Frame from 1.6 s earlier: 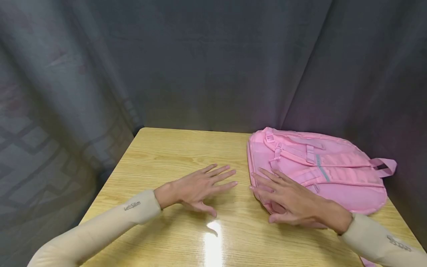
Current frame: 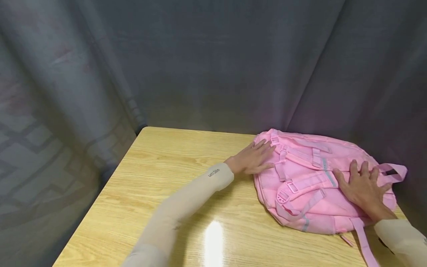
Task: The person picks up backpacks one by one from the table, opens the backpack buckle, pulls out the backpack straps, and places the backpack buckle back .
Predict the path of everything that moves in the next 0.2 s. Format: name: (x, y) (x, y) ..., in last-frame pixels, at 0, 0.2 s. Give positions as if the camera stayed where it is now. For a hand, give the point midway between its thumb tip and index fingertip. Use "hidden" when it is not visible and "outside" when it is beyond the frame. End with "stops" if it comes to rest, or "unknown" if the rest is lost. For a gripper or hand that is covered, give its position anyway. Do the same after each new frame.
left hand: (278, 157) (279, 148)

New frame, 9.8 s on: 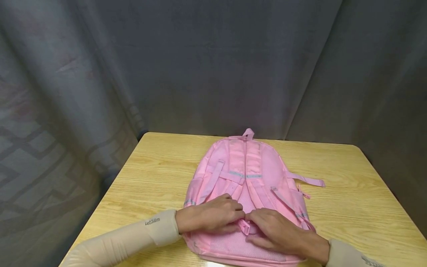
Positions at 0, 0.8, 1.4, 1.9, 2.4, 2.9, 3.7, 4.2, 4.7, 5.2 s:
left hand: (243, 227) (246, 220) (245, 218) (246, 219) (245, 219) (245, 219) (244, 216) (244, 215) (244, 213) (248, 218)
right hand: (247, 232) (250, 222) (250, 220) (250, 219) (251, 219) (250, 219) (253, 219) (255, 218) (257, 215) (259, 211)

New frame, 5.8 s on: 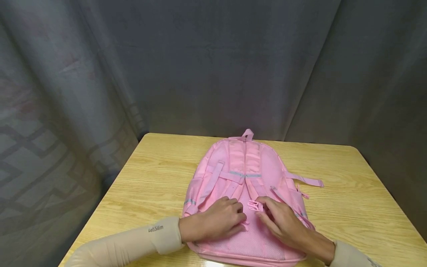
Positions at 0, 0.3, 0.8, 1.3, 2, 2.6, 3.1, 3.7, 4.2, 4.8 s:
left hand: (248, 228) (248, 229) (250, 210) (253, 207) (251, 213) (252, 212) (255, 215) (255, 216) (255, 213) (255, 212)
right hand: (259, 210) (258, 210) (258, 211) (255, 211) (253, 217) (260, 217) (262, 220) (260, 219) (259, 216) (258, 215)

